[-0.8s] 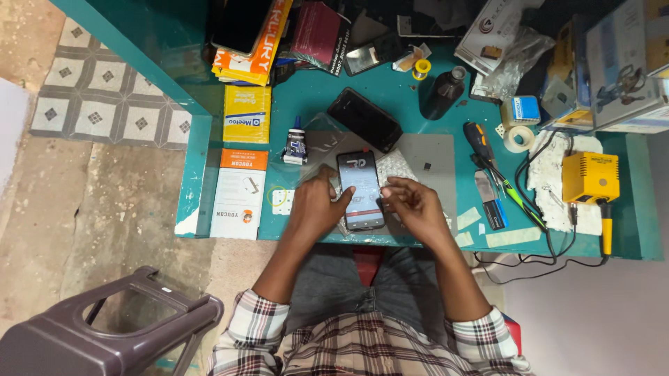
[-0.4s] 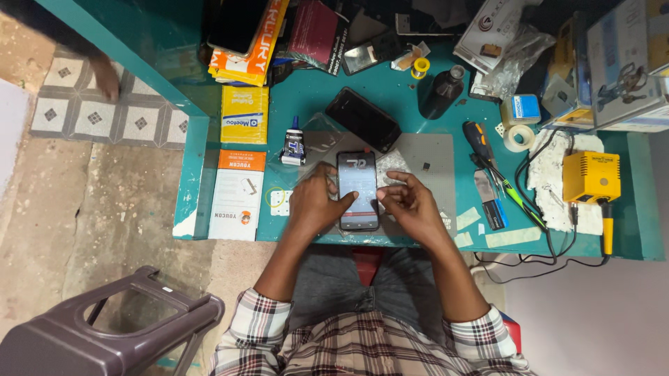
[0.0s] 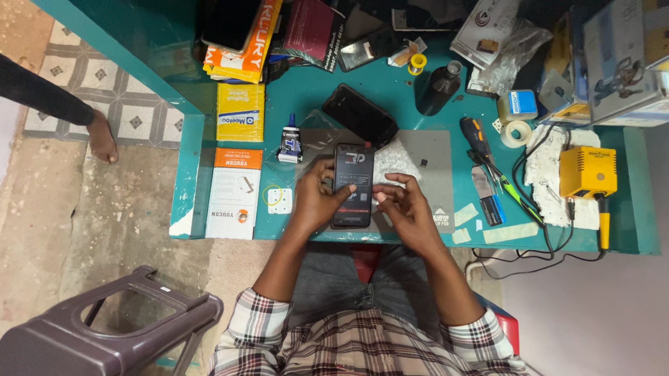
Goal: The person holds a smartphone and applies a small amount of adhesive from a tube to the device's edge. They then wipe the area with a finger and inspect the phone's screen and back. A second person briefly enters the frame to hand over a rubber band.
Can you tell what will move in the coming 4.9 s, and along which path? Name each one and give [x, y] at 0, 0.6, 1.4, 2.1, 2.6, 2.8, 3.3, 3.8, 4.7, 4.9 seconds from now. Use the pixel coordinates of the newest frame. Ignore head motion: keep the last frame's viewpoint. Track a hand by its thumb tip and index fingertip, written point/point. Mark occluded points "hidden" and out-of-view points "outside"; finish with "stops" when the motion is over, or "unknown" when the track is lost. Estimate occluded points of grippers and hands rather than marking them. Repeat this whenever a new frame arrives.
black smartphone with red tab: [353, 186] [353, 187] [373, 205] [376, 211] [377, 214] [378, 214] [379, 220] [386, 233] [372, 225] [373, 225]
tiny dark phone part: [423, 163] [423, 165] [457, 151] [440, 219] [420, 229] [420, 231] [432, 207] [436, 214] [444, 225] [434, 230]
left hand: [353, 188]/[339, 164] [355, 196]/[346, 180] [345, 219]/[362, 205] [348, 220]/[368, 211] [353, 223]/[371, 214] [354, 224]/[372, 214] [347, 230]/[370, 220] [364, 236]/[377, 223] [367, 246]/[381, 227] [373, 248]/[382, 229]
right hand: [380, 198]/[386, 177] [423, 167]/[430, 158] [462, 156]/[463, 149] [443, 221]/[456, 216] [424, 237]/[428, 229] [423, 242]/[428, 236] [440, 215]/[439, 205] [398, 233]/[400, 216] [443, 227]/[450, 225] [437, 237]/[455, 233]

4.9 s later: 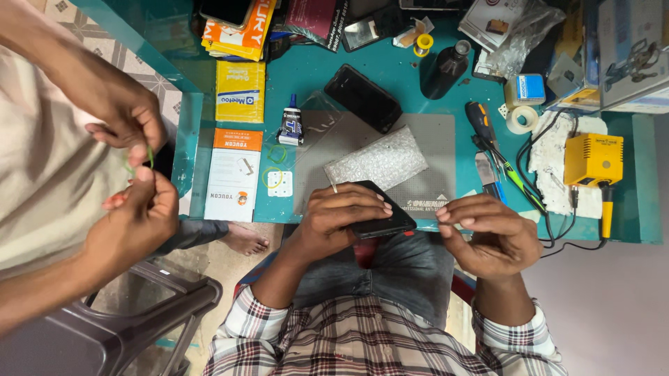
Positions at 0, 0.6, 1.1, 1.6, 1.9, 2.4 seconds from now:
tiny dark phone part: [439, 215] [416, 232] [409, 235] [407, 233] hidden hidden
left hand: [376, 233]/[385, 214] [365, 226]/[385, 209] stops
right hand: [441, 222]/[460, 218] [418, 235]/[426, 239] [416, 244]/[413, 244] [416, 244]/[410, 241] [416, 241]/[409, 240] [413, 235]/[406, 237]

